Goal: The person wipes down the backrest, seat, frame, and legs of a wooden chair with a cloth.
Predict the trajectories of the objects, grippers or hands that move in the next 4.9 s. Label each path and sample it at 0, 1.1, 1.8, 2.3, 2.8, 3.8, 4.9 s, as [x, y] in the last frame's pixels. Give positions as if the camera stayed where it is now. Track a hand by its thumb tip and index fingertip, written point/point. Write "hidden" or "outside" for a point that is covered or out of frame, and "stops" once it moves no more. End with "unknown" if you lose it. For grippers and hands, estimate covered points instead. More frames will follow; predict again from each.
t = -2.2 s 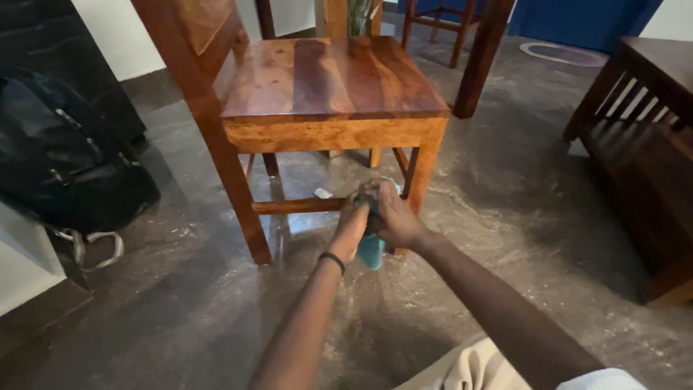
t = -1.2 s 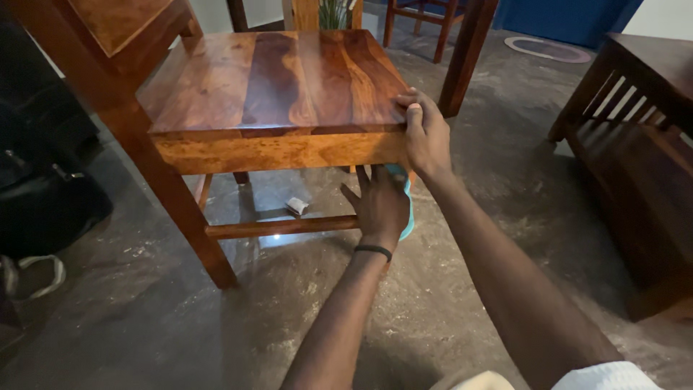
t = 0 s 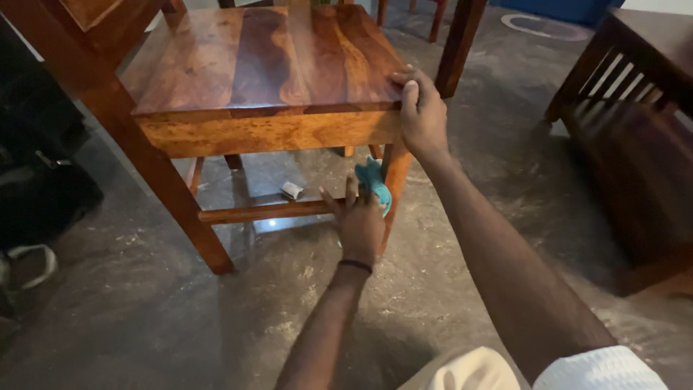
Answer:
teal cleaning cloth: [375, 186] [384, 216] [374, 247] [360, 243] [377, 268] [252, 126] [216, 104]
left hand: [380, 203]/[370, 183] [393, 217]/[370, 207] [379, 251]/[357, 235] [372, 259]/[368, 243] [373, 276]/[370, 263] [127, 95]/[107, 89] [139, 65]/[98, 38]
right hand: [413, 80]/[400, 77] [418, 76]/[406, 78] [422, 75]/[407, 80] [423, 80]/[410, 78] [418, 92]/[414, 82] [283, 153]/[228, 124] [238, 155]/[204, 147]

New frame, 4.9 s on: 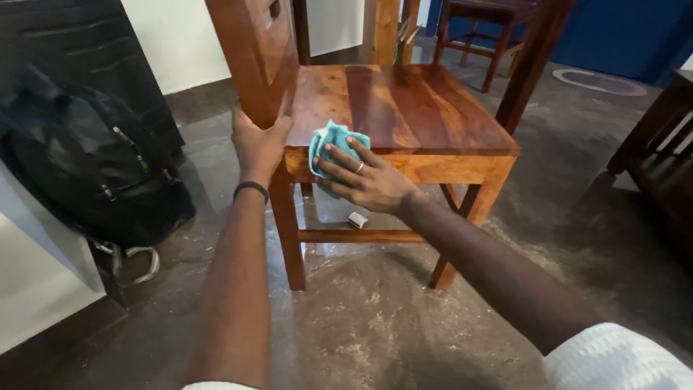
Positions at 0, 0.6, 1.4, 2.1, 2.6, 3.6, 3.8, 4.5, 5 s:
teal cleaning cloth: [334, 146] [401, 151] [492, 160] [469, 177] [393, 179] [420, 199] [433, 189] [394, 208] [392, 233]
polished wooden chair: [379, 117] [379, 117] [379, 117] [377, 106] [354, 108] [359, 113] stops
left hand: [285, 116]/[257, 96] [281, 118]/[257, 102] [276, 122]/[246, 99] [260, 111]/[206, 93] [228, 106]/[167, 86] [401, 138]/[396, 134] [406, 142]/[405, 133] stops
right hand: [344, 187]/[319, 179] [408, 190]/[382, 181] [496, 204]/[470, 180] [460, 171]/[468, 148] [380, 175]/[398, 155] [435, 174]/[450, 160] [458, 165]/[472, 151] [398, 202]/[427, 176] [403, 217]/[421, 201]

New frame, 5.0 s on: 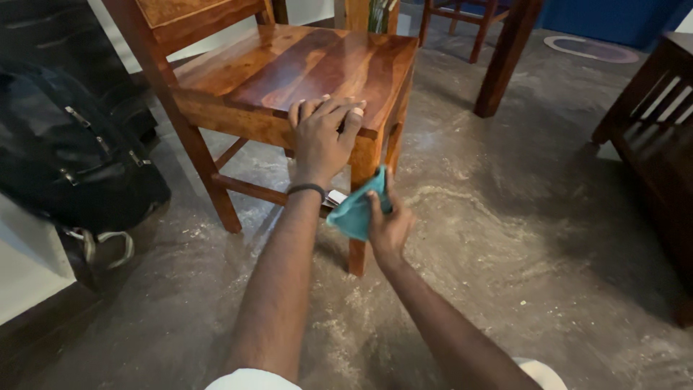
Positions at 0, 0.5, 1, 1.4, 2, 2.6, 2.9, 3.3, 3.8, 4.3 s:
teal cleaning cloth: [358, 210] [356, 207] [355, 239] [363, 249] [357, 274] [357, 292] [382, 308] [408, 273] [414, 153] [414, 128]
polished wooden chair: [303, 78] [303, 78] [303, 78] [303, 78] [303, 78] [303, 78] [309, 80] [295, 86] [264, 98] [259, 86]
left hand: [360, 110]/[363, 105] [360, 112]/[362, 107] [364, 152]/[340, 119] [358, 187]/[357, 182] [358, 187]/[363, 179] [379, 196]/[358, 177] [377, 203]/[350, 170] [337, 225]/[328, 199] [263, 251]/[247, 219] [265, 239]/[245, 226]
right hand: [369, 193]/[388, 175] [359, 196]/[387, 168] [362, 230]/[384, 206] [362, 244]/[381, 222] [359, 265]/[371, 260] [365, 280]/[372, 276] [383, 278]/[384, 274] [411, 251]/[411, 240] [434, 125]/[415, 129] [426, 83]/[404, 98]

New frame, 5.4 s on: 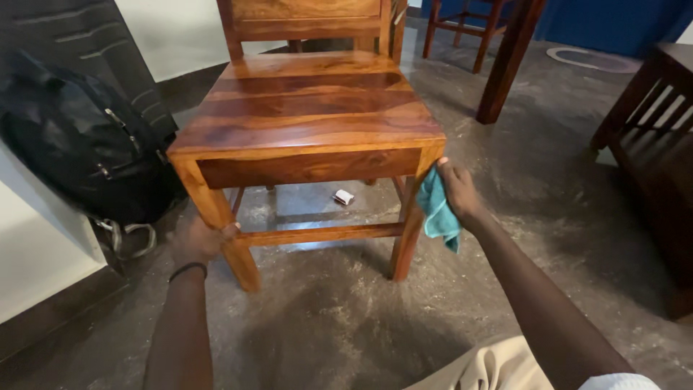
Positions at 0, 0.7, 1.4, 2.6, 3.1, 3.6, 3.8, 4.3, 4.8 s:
teal cleaning cloth: [437, 208] [450, 199] [448, 206] [410, 174] [413, 186] [409, 90] [416, 93] [391, 144] [386, 151]
polished wooden chair: [311, 106] [318, 105] [307, 109] [299, 93] [295, 93] stops
left hand: [238, 229]/[216, 218] [354, 195]/[334, 189] [399, 218]/[395, 206] [251, 223]/[258, 196] [213, 184]/[216, 166] [180, 151]/[206, 144] [173, 153]/[197, 145] [175, 154]/[196, 145] [176, 159]/[193, 150]
right hand: [445, 158]/[433, 179] [435, 149]/[440, 152] [418, 174]/[423, 169] [398, 140]/[408, 127] [407, 151]/[417, 145] [405, 107]/[416, 78] [396, 126]/[401, 94] [388, 136]/[417, 113] [388, 143]/[404, 133]

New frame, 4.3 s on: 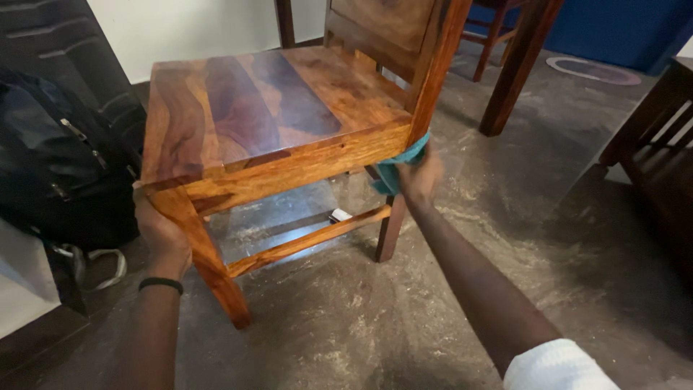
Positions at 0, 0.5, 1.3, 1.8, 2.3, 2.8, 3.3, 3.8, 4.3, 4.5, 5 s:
teal cleaning cloth: [396, 167] [389, 173] [394, 195] [397, 231] [384, 237] [395, 262] [407, 189] [404, 209] [347, 223] [323, 234] [262, 263]
left hand: [135, 185]/[164, 170] [136, 192]/[160, 176] [182, 264]/[207, 248] [180, 271]/[210, 251] [177, 272]/[201, 251] [176, 273]/[205, 249] [186, 267]/[216, 251] [189, 266]/[217, 253] [196, 261]/[222, 246] [195, 262]/[220, 246] [209, 258]/[225, 250]
right hand: [393, 157]/[426, 131] [392, 164]/[410, 152] [393, 199]/[404, 188] [398, 229]/[412, 208] [387, 230]/[400, 223] [399, 259]/[408, 249] [386, 221]/[389, 186] [367, 237]/[369, 212] [324, 252]/[311, 228] [302, 260]/[285, 239] [266, 272]/[244, 255]

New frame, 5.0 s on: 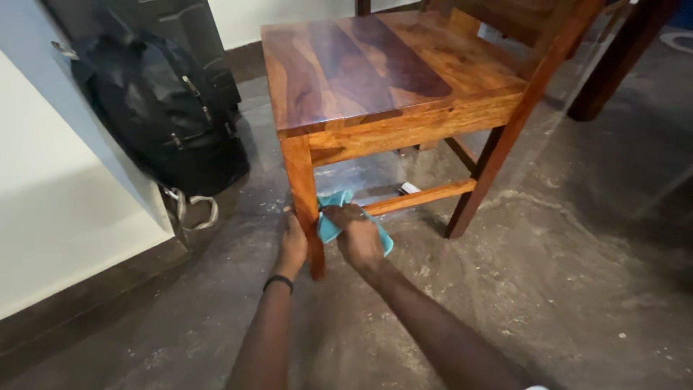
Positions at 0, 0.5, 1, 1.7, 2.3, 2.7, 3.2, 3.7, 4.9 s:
teal cleaning cloth: [342, 217] [498, 142] [512, 114] [450, 138] [370, 154] [345, 184] [347, 237] [345, 269] [320, 275]
left hand: [289, 209]/[299, 205] [282, 200]/[293, 192] [277, 192]/[289, 181] [284, 191]/[304, 181] [289, 189]/[308, 180] [281, 193]/[303, 183] [276, 188]/[313, 183] [293, 193]/[308, 191] [282, 195]/[302, 187]
right hand: [344, 225]/[327, 207] [535, 114]/[552, 115] [507, 102]/[533, 81] [406, 134]/[427, 105] [314, 164]/[330, 126] [302, 212]/[290, 179] [321, 259]/[308, 239] [324, 293]/[312, 268] [326, 255]/[325, 242]

